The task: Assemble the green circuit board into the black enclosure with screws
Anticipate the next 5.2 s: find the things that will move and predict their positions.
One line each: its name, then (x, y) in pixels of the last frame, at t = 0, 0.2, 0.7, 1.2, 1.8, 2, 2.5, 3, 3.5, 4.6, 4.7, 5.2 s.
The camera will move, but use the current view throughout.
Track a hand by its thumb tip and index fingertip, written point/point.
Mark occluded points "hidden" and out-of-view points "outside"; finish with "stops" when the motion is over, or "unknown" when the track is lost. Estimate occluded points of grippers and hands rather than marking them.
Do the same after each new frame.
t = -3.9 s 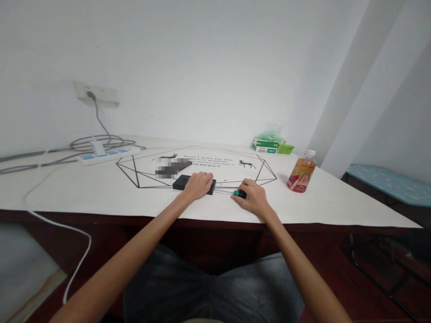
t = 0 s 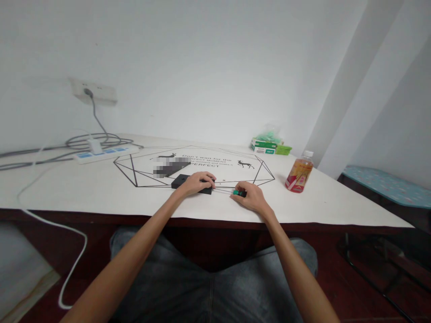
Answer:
green and black screwdriver: (238, 192) (239, 191) (243, 187) (245, 186) (247, 186) (247, 184) (250, 180) (251, 190) (251, 190) (247, 163) (242, 155) (227, 157)
black enclosure cover: (191, 185) (191, 185) (191, 185) (191, 185) (191, 185) (195, 184) (197, 164) (205, 171) (214, 165) (209, 165) stops
green circuit board with yellow ports: hidden hidden hidden hidden hidden hidden hidden hidden (189, 184) (210, 190) stops
left hand: (211, 185)/(214, 189) (214, 187)/(214, 189) (217, 179)/(217, 181) (218, 184)/(219, 184) (222, 179)/(220, 180) (206, 186)/(208, 177) (198, 166)/(200, 167) (198, 163)/(211, 168) (194, 173)/(191, 178) (216, 174)/(215, 177) (215, 172)/(216, 169) (221, 180)/(223, 178)
right hand: (233, 195)/(237, 194) (233, 194)/(238, 193) (239, 187)/(244, 191) (240, 187)/(244, 191) (243, 186)/(247, 189) (244, 184)/(248, 186) (240, 176)/(246, 179) (207, 174)/(216, 190) (221, 159)/(222, 169) (243, 163)/(248, 166) (241, 152)/(245, 159) (225, 154)/(228, 159)

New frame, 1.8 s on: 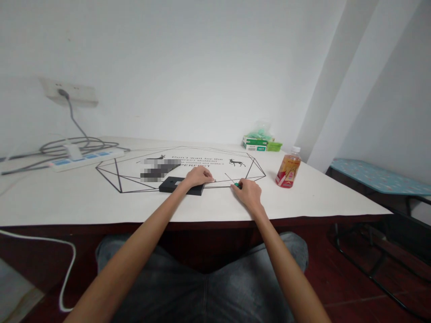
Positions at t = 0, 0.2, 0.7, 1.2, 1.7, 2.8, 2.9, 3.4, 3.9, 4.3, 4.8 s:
green and black screwdriver: (238, 185) (238, 182) (240, 179) (241, 188) (241, 188) (235, 162) (230, 154) (214, 157) stops
black enclosure cover: (181, 187) (184, 186) (185, 166) (194, 173) (204, 166) (195, 166) stops
green circuit board with yellow ports: hidden hidden hidden hidden (177, 187) (199, 191) stops
left hand: (213, 180)/(211, 180) (196, 188)/(198, 178) (186, 168)/(188, 168) (185, 165)/(200, 169) (182, 175)/(180, 181) (206, 174)/(205, 178) (205, 172)/(206, 169) (211, 180)/(213, 178) (212, 182)/(214, 182) stops
right hand: (234, 185)/(238, 188) (235, 183)/(240, 185) (230, 176)/(236, 178) (196, 176)/(206, 191) (210, 159)/(213, 170) (232, 162)/(238, 164) (230, 151)/(235, 158) (213, 154)/(217, 159) (211, 155)/(216, 159) stops

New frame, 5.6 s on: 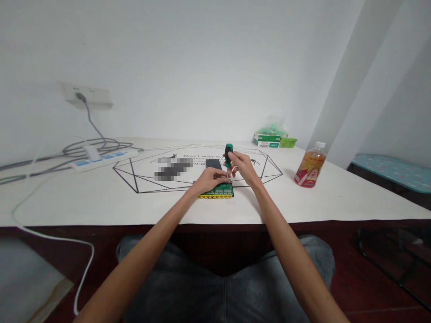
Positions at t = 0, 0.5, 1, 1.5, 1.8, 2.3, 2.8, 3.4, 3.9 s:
right hand: (228, 153)/(227, 161) (220, 161)/(224, 159) stops

